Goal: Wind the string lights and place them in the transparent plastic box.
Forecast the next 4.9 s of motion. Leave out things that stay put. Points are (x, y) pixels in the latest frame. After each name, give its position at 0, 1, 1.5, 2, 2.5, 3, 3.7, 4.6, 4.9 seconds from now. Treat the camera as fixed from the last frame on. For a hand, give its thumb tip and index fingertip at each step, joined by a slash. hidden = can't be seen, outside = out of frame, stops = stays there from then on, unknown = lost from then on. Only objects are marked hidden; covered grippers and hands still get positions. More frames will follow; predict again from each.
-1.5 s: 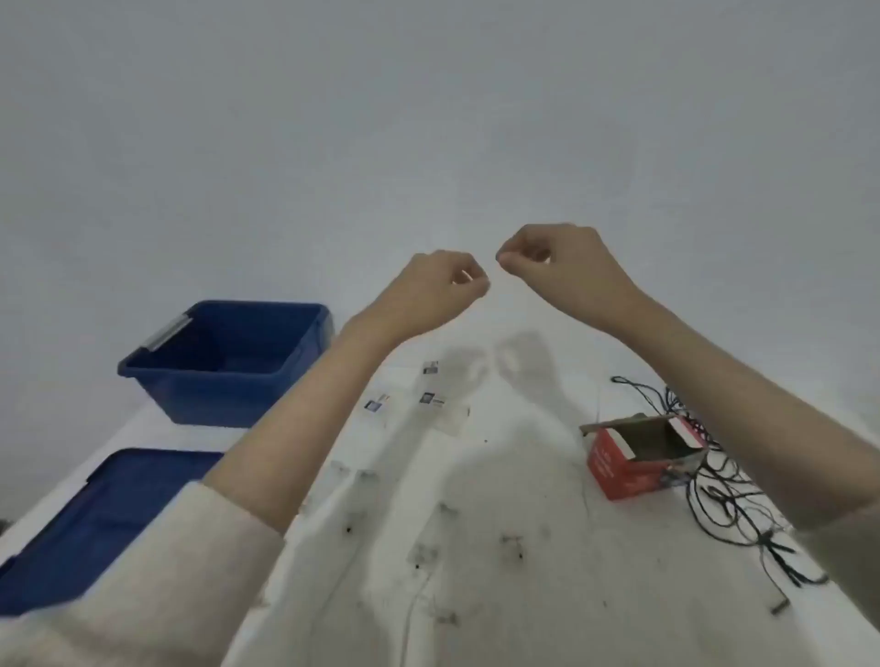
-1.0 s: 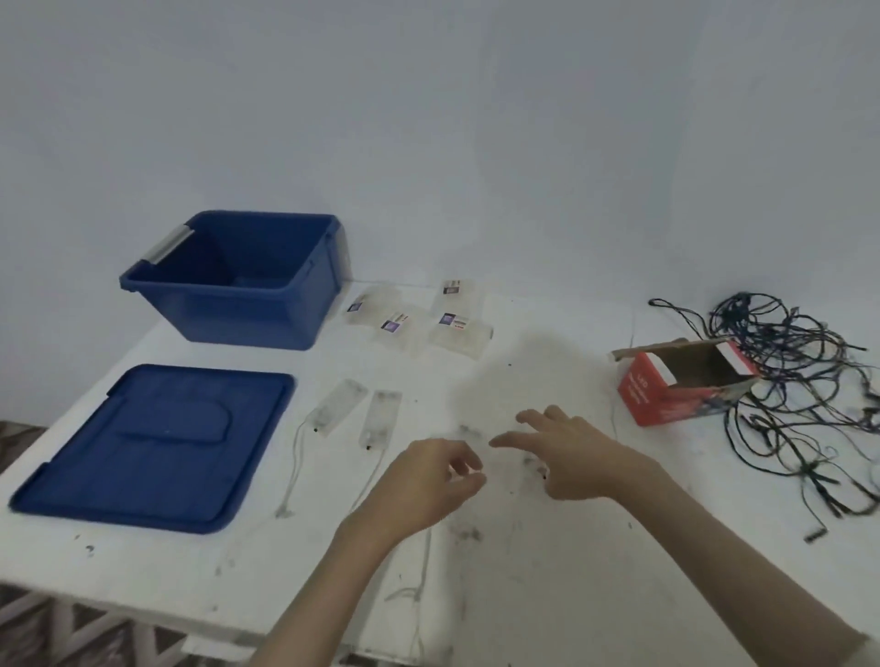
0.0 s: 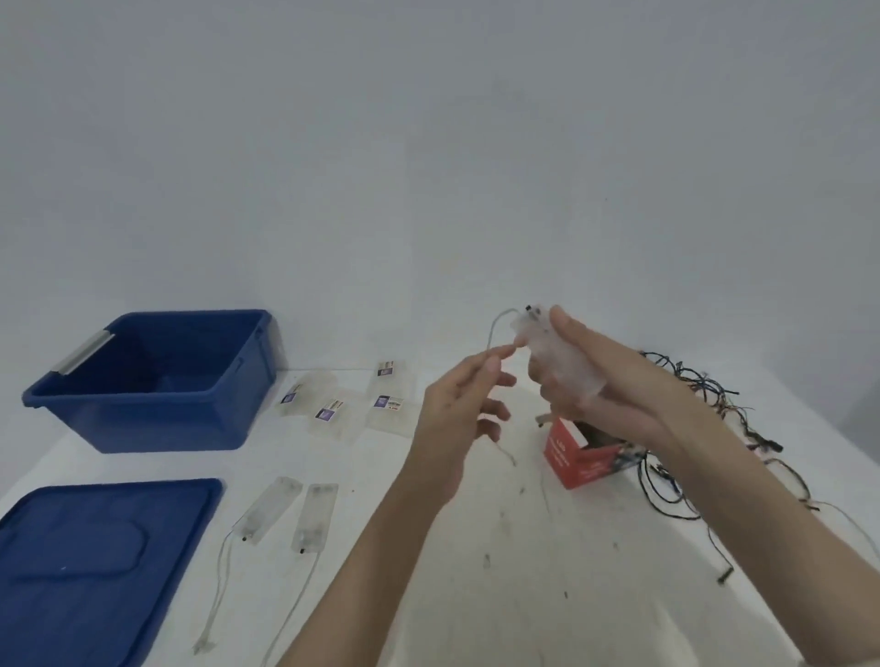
string lights with clear battery case: (558, 353) (580, 234) (598, 234) (602, 205) (570, 291) (579, 220) (553, 273) (547, 269) (540, 270)
left hand: (500, 362)/(520, 351) (542, 275)/(561, 282) (541, 262)/(565, 277) (556, 306)/(575, 304) (531, 224)/(540, 234) (532, 294)/(559, 289) (504, 298)/(509, 305) (501, 307)/(499, 281) (560, 322)/(525, 323)
right hand: (550, 309)/(516, 336) (619, 251)/(584, 215) (611, 277)/(593, 239) (592, 239)/(604, 199) (567, 312)/(549, 282) (594, 248)/(579, 218) (556, 290)/(546, 269) (559, 278)/(535, 260) (546, 275)/(531, 267)

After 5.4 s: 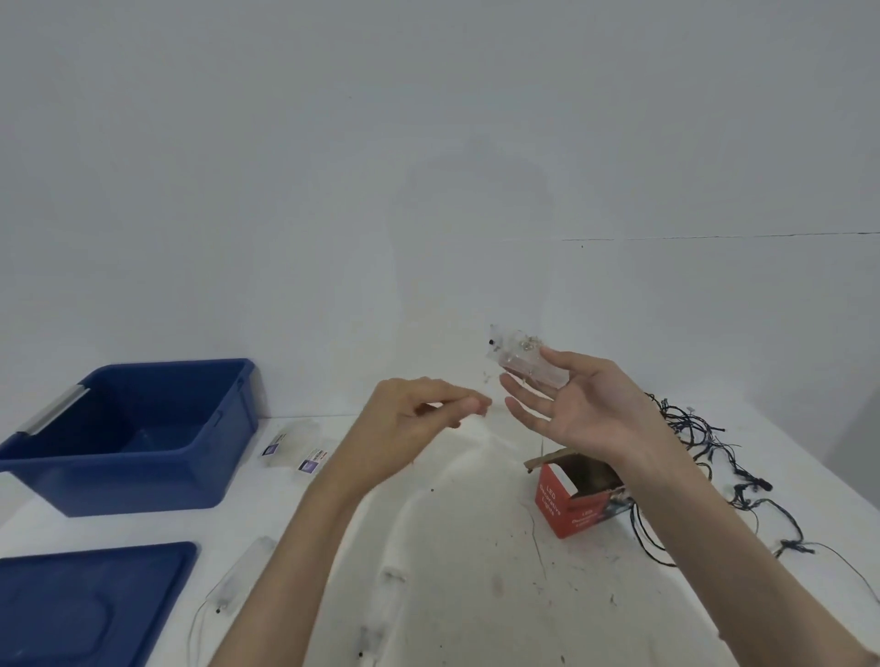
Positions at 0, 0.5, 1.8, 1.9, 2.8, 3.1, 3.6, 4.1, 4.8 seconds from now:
string lights with clear battery case: (528, 359) (544, 352) (537, 358) (541, 358) (507, 424) (509, 383) (518, 380) (484, 435) (487, 387)
left hand: (476, 396)/(494, 396) (369, 337)/(381, 326) (436, 401)/(439, 397) (442, 407)/(444, 403) (496, 383)/(503, 383) (463, 396)/(468, 390) (492, 415)/(486, 391) (499, 381)/(494, 385) (460, 408)/(467, 416)
right hand: (532, 358)/(518, 353) (546, 351)/(525, 341) (556, 369)/(536, 345) (561, 366)/(544, 345) (526, 441)/(507, 406) (530, 394)/(504, 375) (523, 388)/(533, 372) (491, 439)/(473, 403) (507, 397)/(490, 392)

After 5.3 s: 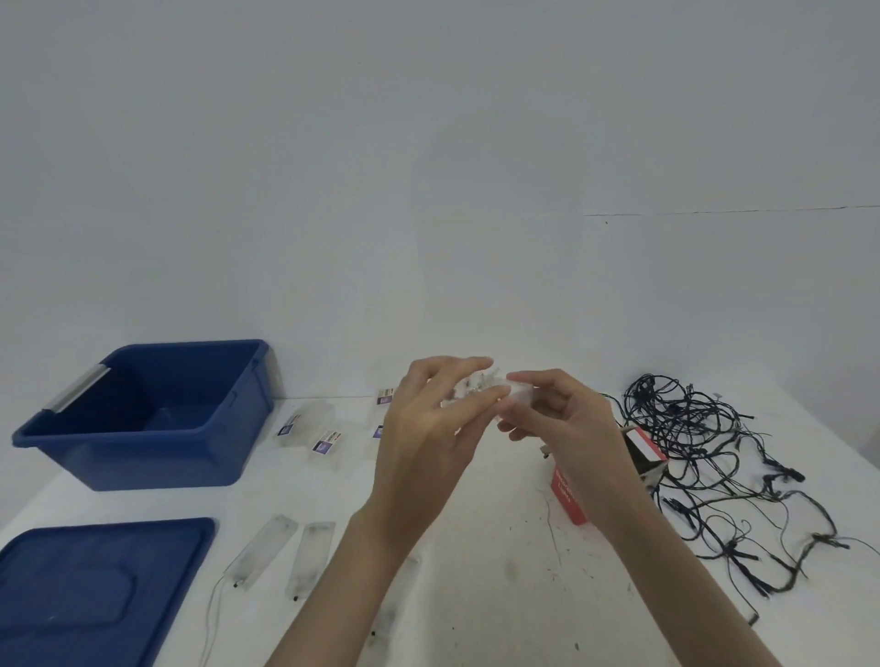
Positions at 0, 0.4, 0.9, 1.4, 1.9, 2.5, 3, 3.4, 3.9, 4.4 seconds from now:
string lights with clear battery case: (490, 388) (486, 404) (460, 422) (432, 478) (416, 482) (440, 443) (437, 447) (447, 474) (443, 479) (443, 483)
left hand: (497, 391)/(499, 382) (497, 390)/(504, 371) (475, 408)/(473, 406) (450, 462)/(445, 455) (430, 465)/(428, 465) (451, 486)/(461, 498) (443, 460)/(443, 465) (458, 451)/(454, 451) (454, 463)/(459, 465) (455, 457)/(436, 432)
right hand: (504, 402)/(507, 381) (488, 414)/(484, 387) (472, 424)/(458, 400) (445, 473)/(452, 470) (429, 468)/(431, 472) (457, 438)/(459, 439) (452, 442)/(460, 440) (461, 457)/(448, 454) (461, 470)/(456, 465) (448, 477)/(436, 462)

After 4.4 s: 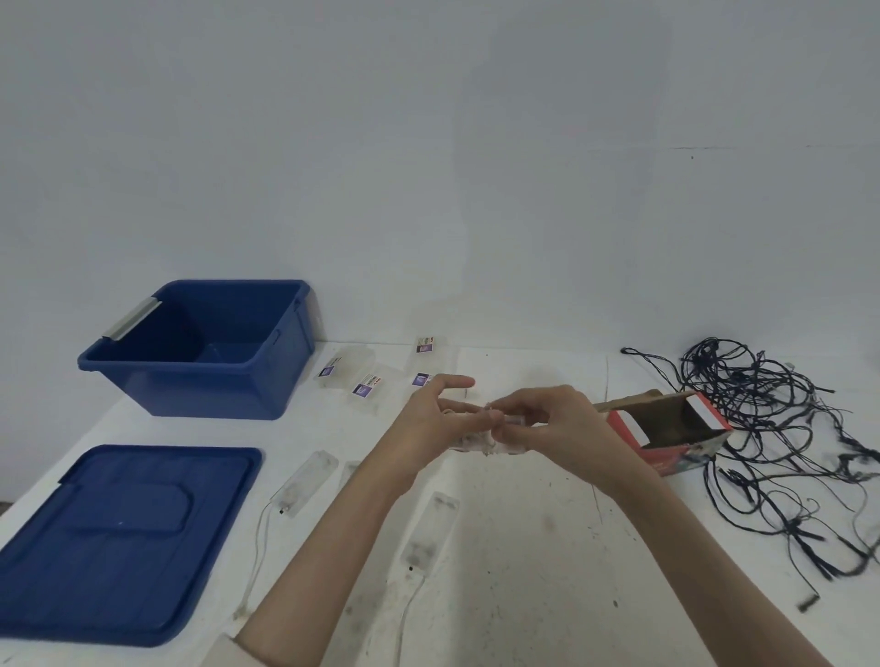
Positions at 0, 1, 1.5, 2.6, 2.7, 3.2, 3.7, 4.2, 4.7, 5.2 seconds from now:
string lights with clear battery case: (488, 433) (527, 393) (546, 342) (494, 358) (490, 364) (482, 379) (471, 380) (478, 386) (467, 380) (464, 377)
small transparent plastic box with purple label: (424, 382) (464, 407) (480, 407) (496, 387) (493, 392) (493, 398) (482, 391) (493, 398) (488, 390) (490, 387)
left hand: (503, 407)/(482, 381) (486, 428)/(461, 385) (484, 362)/(500, 384) (466, 331)/(481, 346) (459, 333)/(478, 347) (464, 334)/(486, 354) (457, 330)/(486, 349) (473, 333)/(508, 354) (489, 334)/(489, 348) (474, 327)/(477, 345)
right hand: (494, 427)/(482, 412) (536, 394)/(539, 383) (566, 359)/(557, 345) (527, 382)/(531, 371) (522, 388)/(524, 379) (509, 419)/(495, 422) (532, 405)/(496, 370) (529, 392)/(542, 353) (530, 400)/(530, 373) (527, 412)/(519, 374)

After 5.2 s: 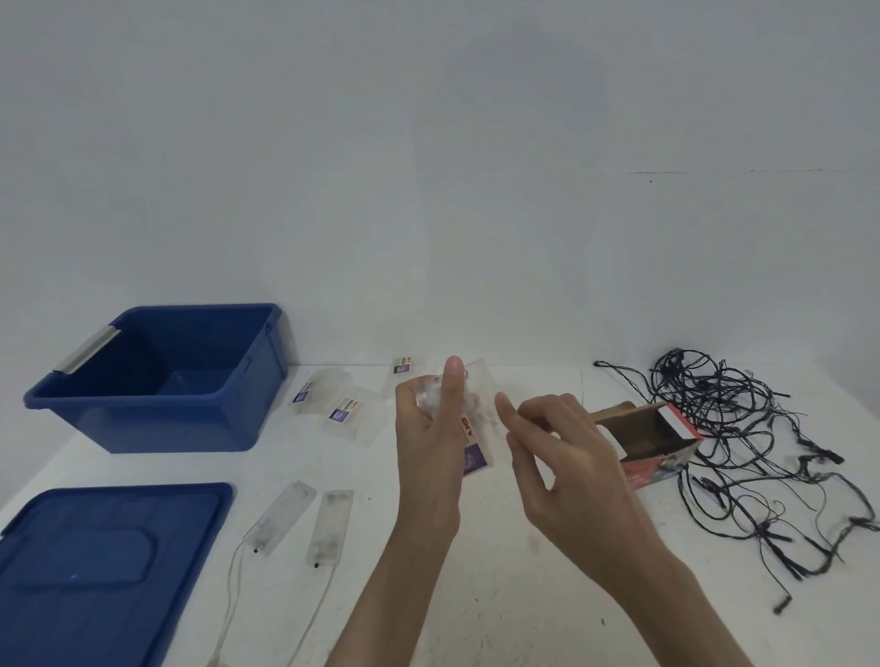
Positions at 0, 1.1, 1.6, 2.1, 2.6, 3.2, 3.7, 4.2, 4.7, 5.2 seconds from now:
string lights with clear battery case: (445, 403) (460, 393) (457, 391) (467, 392) (503, 424) (497, 447) (490, 449) (485, 450) (433, 442) (417, 439)
small transparent plastic box with purple label: (474, 419) (490, 411) (487, 410) (490, 410) (525, 427) (516, 447) (510, 448) (502, 449) (442, 443) (425, 440)
left hand: (454, 353)/(457, 370) (472, 347)/(480, 357) (471, 341)/(476, 359) (463, 341)/(475, 355) (531, 470)/(515, 363) (507, 481)/(494, 411) (510, 487)/(499, 398) (497, 484)/(485, 404) (429, 467)/(429, 425) (404, 475)/(404, 442)
right hand: (509, 435)/(499, 397) (530, 399)/(534, 370) (528, 417)/(520, 391) (519, 441)/(515, 360) (539, 468)/(535, 351) (527, 479)/(528, 365) (518, 475)/(520, 380) (511, 478)/(498, 395) (439, 466)/(439, 417) (428, 469)/(426, 407)

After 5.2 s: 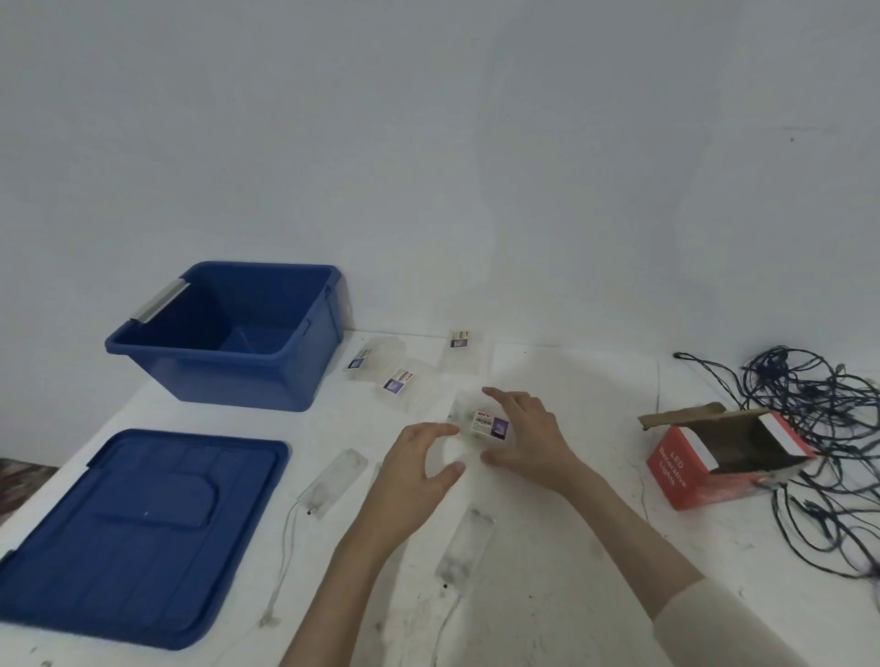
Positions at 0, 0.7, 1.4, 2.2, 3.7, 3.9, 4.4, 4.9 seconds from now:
string lights with clear battery case: (465, 546) (471, 552) (669, 378) (708, 419) (726, 350) (742, 395) (804, 352) (871, 319)
left hand: (461, 459)/(464, 424) (451, 512)/(460, 500) (539, 375)/(614, 411) (717, 425)/(690, 426) (715, 475)/(723, 451) (699, 434)/(706, 449) (761, 423)/(798, 415) (751, 426)/(774, 424)
right hand: (484, 452)/(485, 386) (477, 567)/(447, 529) (668, 401)/(662, 364) (707, 424)/(656, 381) (744, 376)/(760, 346) (754, 404)/(736, 376) (879, 380)/(809, 333) (879, 353)/(879, 311)

